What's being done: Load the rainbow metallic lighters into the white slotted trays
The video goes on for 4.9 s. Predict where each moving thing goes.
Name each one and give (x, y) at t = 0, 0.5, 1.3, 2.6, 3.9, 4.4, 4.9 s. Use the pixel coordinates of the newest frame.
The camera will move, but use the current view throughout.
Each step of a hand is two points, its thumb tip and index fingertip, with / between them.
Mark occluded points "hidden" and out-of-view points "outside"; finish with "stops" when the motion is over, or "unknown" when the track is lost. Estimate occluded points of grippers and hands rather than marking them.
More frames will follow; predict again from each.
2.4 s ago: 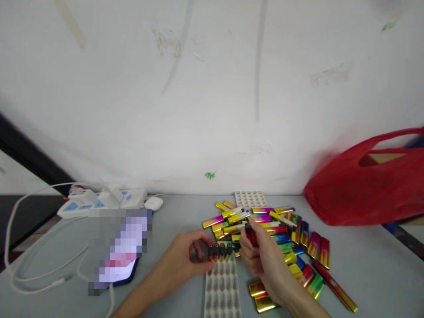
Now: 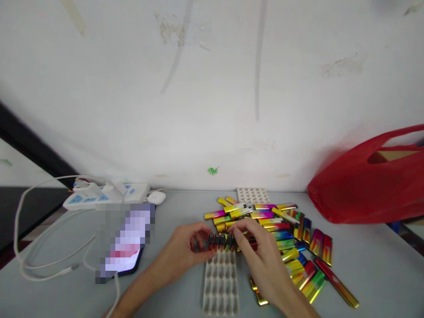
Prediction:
white slotted tray: (221, 280) (221, 280) (221, 280) (221, 280) (213, 279) (202, 278) (210, 270)
red-gold metallic lighter: (235, 240) (236, 241) (236, 241) hidden (228, 241) (213, 239) (220, 232)
magenta-gold metallic lighter: (215, 215) (215, 215) (204, 220) (248, 244) (266, 225) stops
left hand: (215, 255)/(214, 242) (195, 243)/(207, 231) (200, 226)/(201, 228) (224, 256)/(216, 252) (210, 255)/(206, 242) (198, 253)/(199, 245) (207, 247)/(206, 233)
right hand: (235, 228)/(230, 236) (241, 223)/(234, 231) (244, 221)/(239, 232) (251, 233)/(235, 243) (264, 207)/(261, 235) stops

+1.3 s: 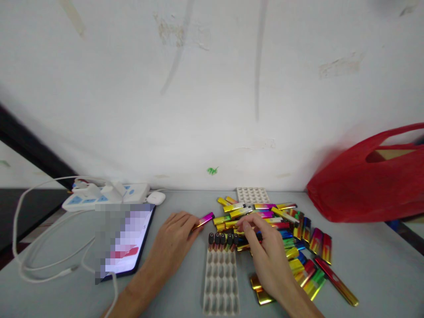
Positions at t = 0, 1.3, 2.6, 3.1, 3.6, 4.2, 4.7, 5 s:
white slotted tray: (221, 280) (221, 280) (213, 279) (202, 278) (210, 270) (208, 285) (226, 279) (225, 276)
red-gold metallic lighter: (236, 241) hidden (227, 241) (213, 238) (220, 232) (220, 245) (237, 239) (239, 238)
magenta-gold metallic lighter: (204, 220) (247, 243) (265, 224) (264, 224) (262, 225) stops
left hand: (199, 226)/(200, 228) (224, 256)/(216, 252) (210, 255)/(206, 242) (198, 253)/(199, 245) (206, 247)/(206, 233) (203, 259)/(207, 246) (220, 252)/(217, 239) (221, 249)/(217, 237)
right hand: (244, 221)/(238, 231) (250, 232)/(235, 242) (263, 206)/(261, 234) (264, 206)/(260, 235) (261, 207)/(259, 235) (258, 209)/(257, 235) stops

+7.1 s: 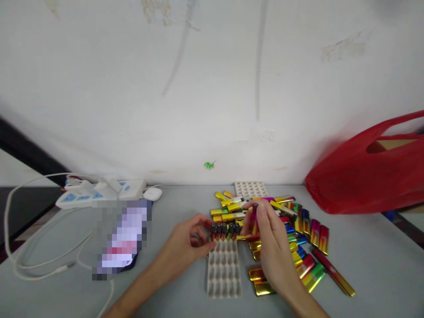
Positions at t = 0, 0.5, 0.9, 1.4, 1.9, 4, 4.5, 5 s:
white slotted tray: (224, 268) (223, 268) (221, 276) (221, 275) (221, 275) (223, 268) stops
magenta-gold metallic lighter: (254, 219) (230, 252) (213, 254) (214, 245) (213, 242) stops
blue-gold metallic lighter: hidden hidden hidden hidden hidden (243, 213) (251, 201) (274, 211)
left hand: (216, 244)/(215, 228) (218, 263)/(217, 230) (215, 267)/(218, 231) (220, 263)/(218, 231) (218, 263)/(217, 232) unknown
right hand: (258, 204)/(245, 210) (224, 264)/(219, 241) (211, 267)/(208, 251) (212, 257)/(211, 244) (214, 252)/(211, 238) (248, 215)/(250, 222) (255, 200)/(255, 207) (268, 194)/(266, 206)

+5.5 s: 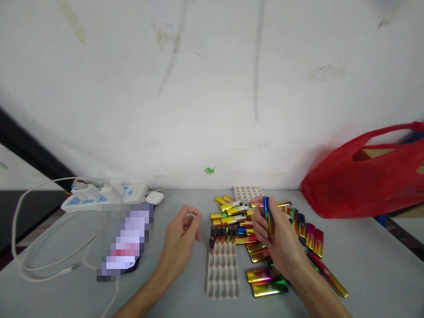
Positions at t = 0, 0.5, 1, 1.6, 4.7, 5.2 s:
blue-gold metallic lighter: (267, 215) (258, 218) (257, 220) (253, 227) (250, 231) (254, 221)
left hand: (203, 213)/(200, 221) (198, 240)/(209, 220) (219, 274)/(219, 239) (220, 272)/(218, 236) (219, 263)/(216, 242) (219, 264)/(216, 241)
right hand: (267, 197)/(253, 205) (256, 201)/(250, 220) (254, 204)/(250, 224) (245, 210)/(252, 239) (244, 215)/(250, 240) (256, 210)/(245, 207)

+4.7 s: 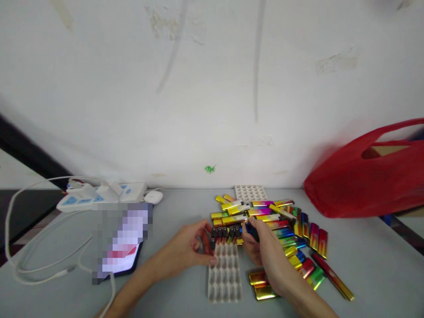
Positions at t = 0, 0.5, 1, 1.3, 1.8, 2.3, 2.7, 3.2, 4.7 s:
blue-gold metallic lighter: (252, 231) (256, 220) (224, 255) (221, 256) (220, 246) stops
gold metallic lighter: hidden hidden hidden hidden (229, 220) (229, 220) (231, 219) (235, 221) (254, 220)
right hand: (246, 215)/(252, 241) (258, 210)/(247, 207) (218, 264)/(217, 252) (216, 266)/(217, 258) (219, 255)/(218, 247) (247, 218)/(242, 215) (246, 224)/(241, 219) (244, 225)/(240, 223) (251, 207)/(256, 235)

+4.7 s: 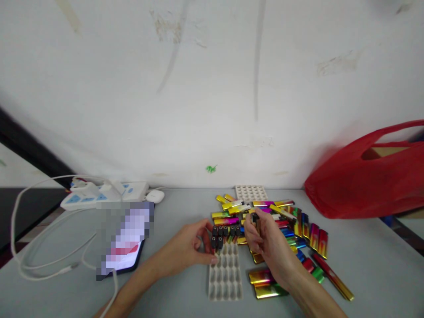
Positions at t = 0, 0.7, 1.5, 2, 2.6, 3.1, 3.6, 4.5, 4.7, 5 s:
gold metallic lighter: (255, 220) (252, 226) (251, 228) (250, 227) (251, 217) (242, 241) (228, 248) (227, 244) stops
right hand: (251, 207)/(256, 234) (249, 213)/(257, 237) (249, 211)/(255, 238) (247, 215)/(254, 241) (252, 211)/(245, 214) (237, 233)/(233, 225) (227, 253)/(225, 247) (248, 216)/(239, 208) (248, 217)/(239, 209) (251, 218)/(240, 211)

